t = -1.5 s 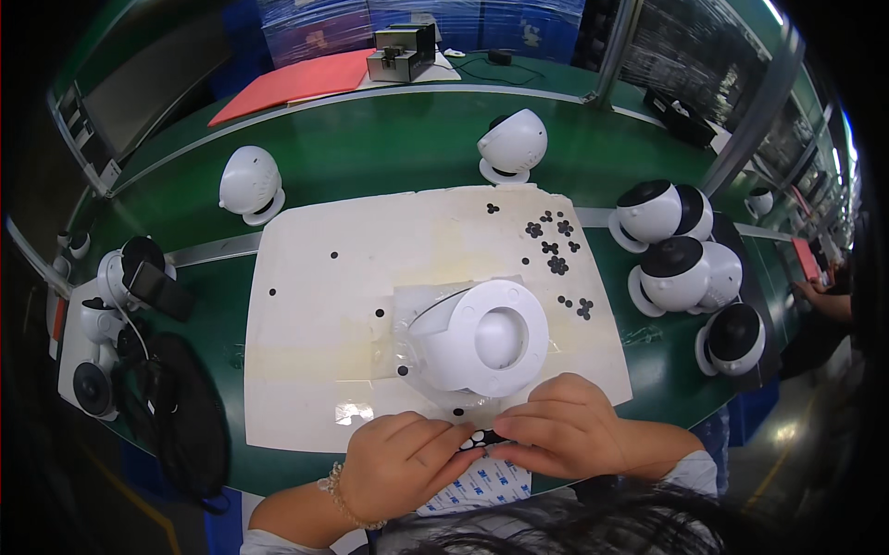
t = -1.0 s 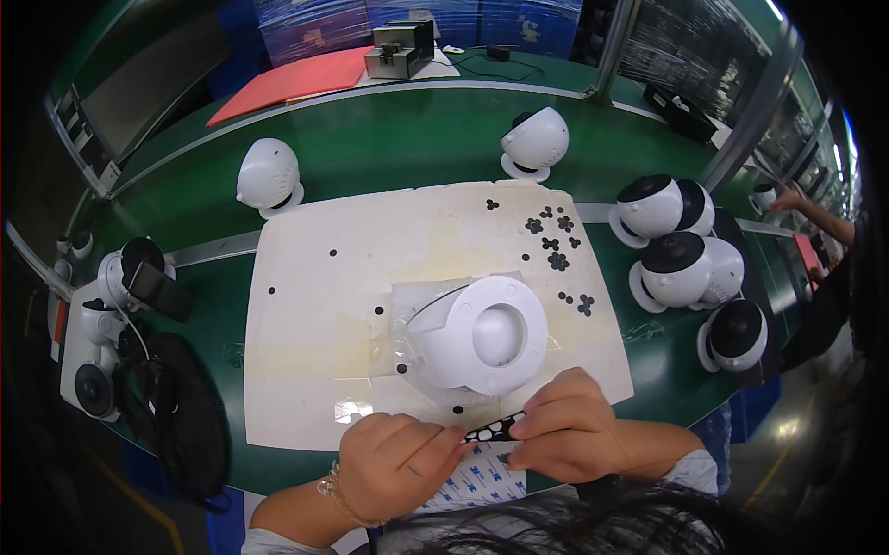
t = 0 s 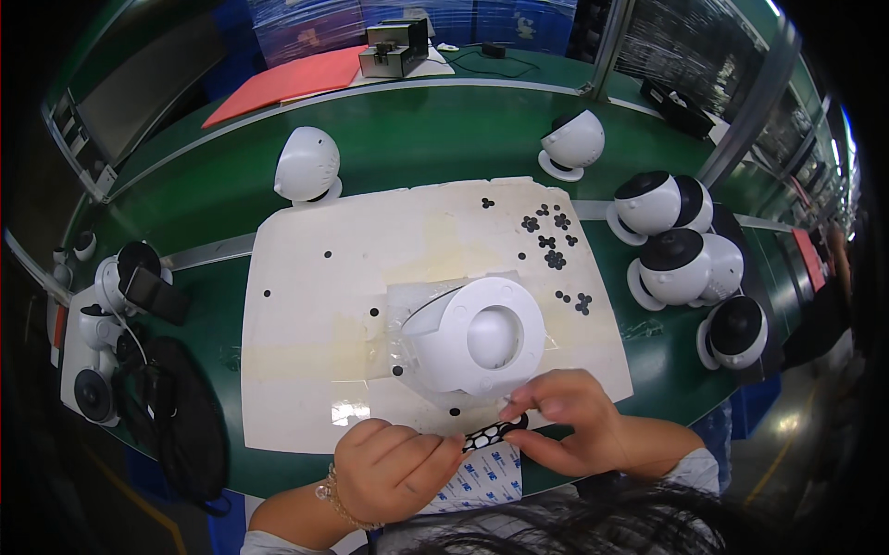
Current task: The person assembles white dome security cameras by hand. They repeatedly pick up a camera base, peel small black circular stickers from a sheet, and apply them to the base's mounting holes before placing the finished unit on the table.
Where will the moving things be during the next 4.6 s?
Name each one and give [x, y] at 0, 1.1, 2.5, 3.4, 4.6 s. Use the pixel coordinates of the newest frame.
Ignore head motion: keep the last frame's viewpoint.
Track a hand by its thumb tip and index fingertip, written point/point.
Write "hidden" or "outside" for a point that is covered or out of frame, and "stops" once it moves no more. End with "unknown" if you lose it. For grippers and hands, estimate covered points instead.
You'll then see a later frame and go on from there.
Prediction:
left hand: [451, 453]/[456, 438] [443, 436]/[445, 422] [449, 431]/[438, 433] [447, 433]/[446, 423] [448, 437]/[440, 430]
right hand: [509, 445]/[512, 424] [524, 318]/[535, 273] [490, 357]/[475, 329] [501, 405]/[506, 388] [530, 436]/[525, 436]

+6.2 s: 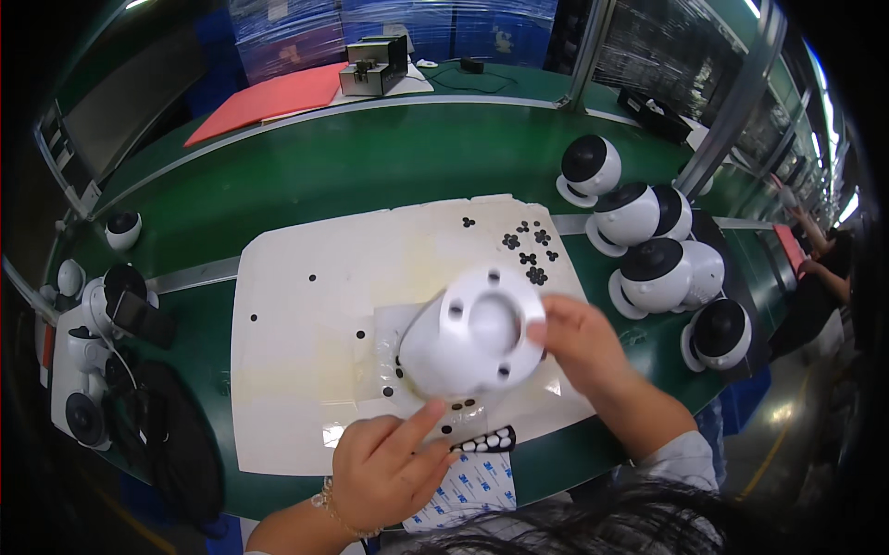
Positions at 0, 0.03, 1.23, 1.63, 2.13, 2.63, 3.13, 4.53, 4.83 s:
white dome camera: [472, 333] [471, 313] [653, 160] stops
white dome camera: [589, 169] [589, 169] [575, 177] [477, 332] [464, 363] stops
left hand: [442, 452]/[439, 443] [442, 454]/[440, 445] [469, 453]/[463, 434] [459, 449]/[458, 430] [444, 450]/[431, 436] [434, 449]/[420, 441] [433, 447]/[426, 442] [446, 454]/[429, 449] [449, 456]/[435, 451]
right hand: [524, 324]/[509, 314] [528, 293]/[513, 290] [563, 191]/[563, 179] [500, 294]/[479, 269] [495, 464]/[484, 432] [520, 454]/[514, 438] [515, 462]/[494, 471] [501, 339]/[497, 316] [470, 346]/[463, 341]

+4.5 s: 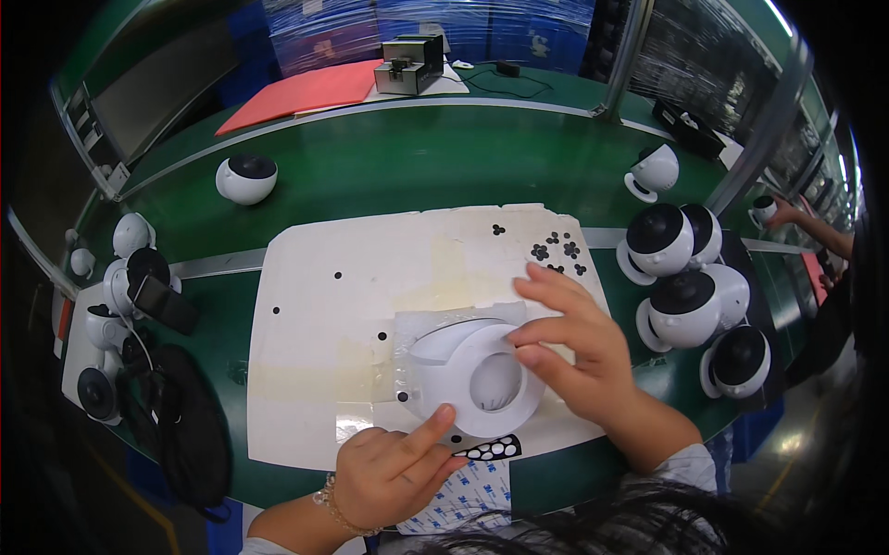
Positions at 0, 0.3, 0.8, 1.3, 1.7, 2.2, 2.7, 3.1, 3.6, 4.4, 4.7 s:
sheet of black round stickers: [472, 479] [475, 479] [474, 478] [473, 484] outside outside [440, 536] outside [447, 515] [471, 481] [486, 471]
right hand: [519, 356]/[517, 332] [488, 360]/[481, 355] [486, 365]/[480, 352] [490, 411]/[482, 348] [426, 540]/[383, 465] outside/[477, 535] [492, 535]/[483, 519] [518, 539]/[534, 481] [515, 471]/[506, 456] [539, 446]/[528, 448] [537, 410]/[536, 360]

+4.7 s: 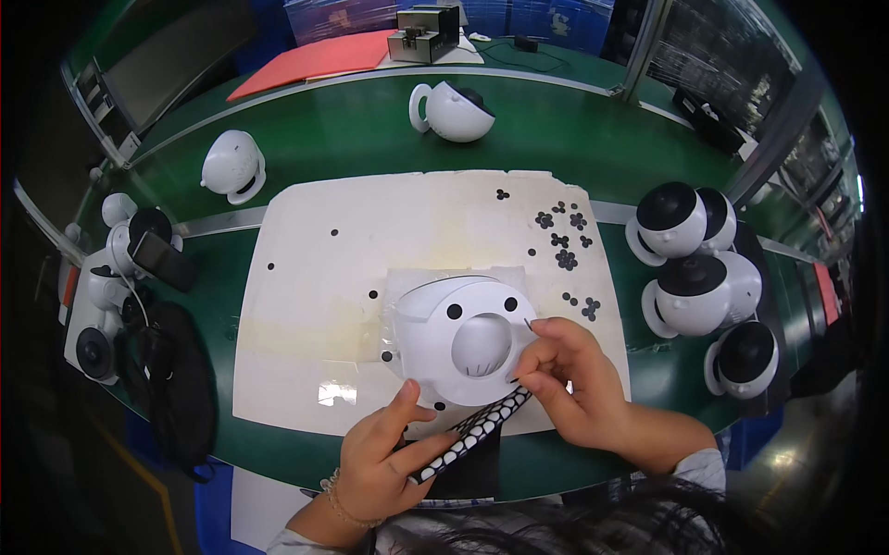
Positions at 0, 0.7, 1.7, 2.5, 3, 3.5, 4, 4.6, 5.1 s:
white dome camera: [465, 340] [465, 340] [465, 340] [441, 178] [636, 117] stops
white dome camera: [453, 111] [453, 111] [453, 111] [453, 111] [453, 111] [573, 126] [409, 331] [456, 332] [456, 332]
white dome camera: [233, 165] [233, 165] [233, 165] [233, 165] [233, 165] [233, 165] [233, 165] [432, 113] [263, 262]
sheet of black round stickers: [468, 444] [467, 445] [468, 443] [439, 432] [432, 410] [438, 424] [448, 457] [455, 444] [448, 444]
left hand: [436, 455]/[447, 433] [433, 444]/[450, 418] [441, 442]/[456, 415] [408, 437]/[420, 414] [401, 411]/[405, 392] [411, 427]/[427, 405] [406, 457]/[437, 442] [412, 451]/[436, 433] [416, 455]/[431, 430]
right hand: [526, 382]/[528, 325] [533, 394]/[525, 377] [478, 387]/[480, 381] [470, 188]/[476, 174] [478, 152]/[480, 158] [618, 126]/[610, 121] [535, 291]/[518, 276] [430, 134]/[466, 80] [349, 241]/[330, 175]

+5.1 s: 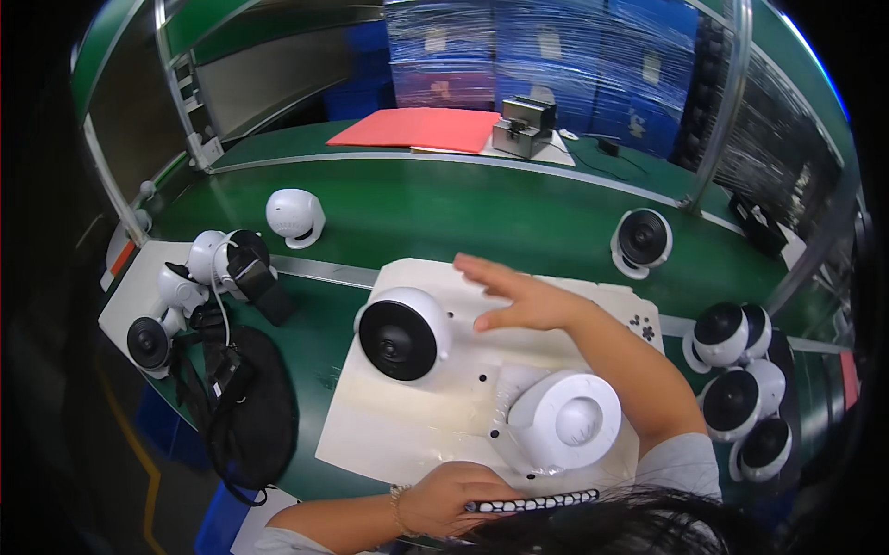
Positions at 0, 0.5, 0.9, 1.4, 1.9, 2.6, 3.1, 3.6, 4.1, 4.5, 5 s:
sheet of black round stickers: [532, 505] [532, 502] [528, 496] [524, 495] [528, 501] [534, 497] [557, 500] [556, 499] [551, 503] stops
left hand: [500, 513]/[522, 494] [518, 488]/[510, 470] [501, 494]/[497, 483] [503, 491]/[491, 485] [508, 495]/[498, 489] [496, 506]/[523, 485] [516, 505]/[541, 497] [517, 506]/[541, 496] [514, 513]/[547, 492] [517, 506]/[540, 496] [506, 508]/[535, 491]
right hand: [477, 332]/[458, 266] [578, 492]/[593, 457] [596, 475]/[598, 457] [604, 478]/[607, 470] [588, 483]/[585, 471] [597, 491]/[615, 456] [603, 397]/[619, 331] [599, 406]/[612, 368] [574, 429]/[579, 375] [571, 432]/[565, 394] [586, 466]/[587, 459]

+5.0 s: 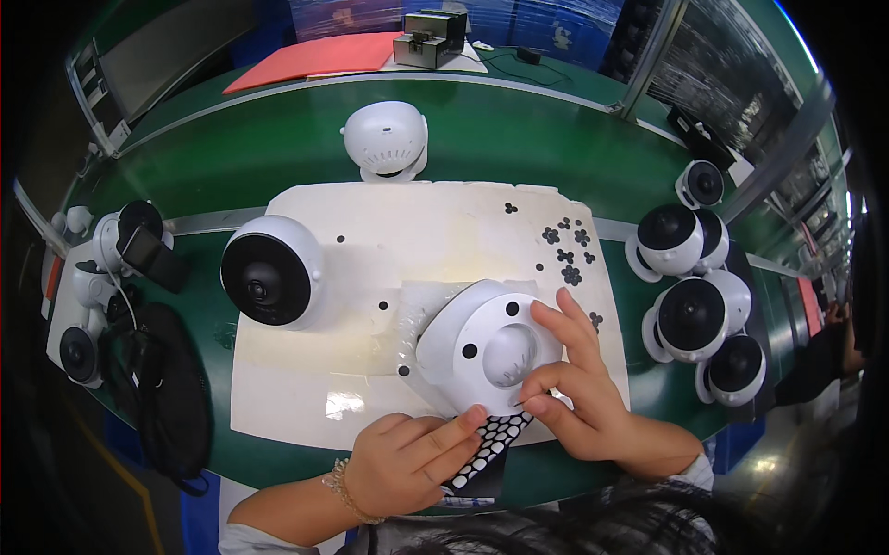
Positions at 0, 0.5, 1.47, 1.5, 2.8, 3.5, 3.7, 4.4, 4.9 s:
white dome camera: [385, 140] [385, 140] [385, 140] [385, 140] [535, 157] [489, 344] stops
sheet of black round stickers: [486, 451] [482, 452] [485, 445] [485, 445] [497, 452] [492, 450] [487, 451] [453, 476] [459, 472]
left hand: [440, 461]/[469, 440] [437, 469]/[470, 438] [438, 462]/[466, 437] [438, 462]/[466, 437] [447, 469]/[474, 453] [451, 478]/[473, 445] [461, 459]/[471, 435] [450, 452]/[457, 434] [447, 457]/[452, 437]
right hand: [525, 407]/[524, 399] [526, 418]/[526, 402] [551, 371]/[549, 359] [550, 372]/[549, 359] [514, 200]/[529, 197] [558, 299]/[544, 274] [545, 332]/[542, 297] [481, 467]/[467, 456] [491, 476]/[472, 476]

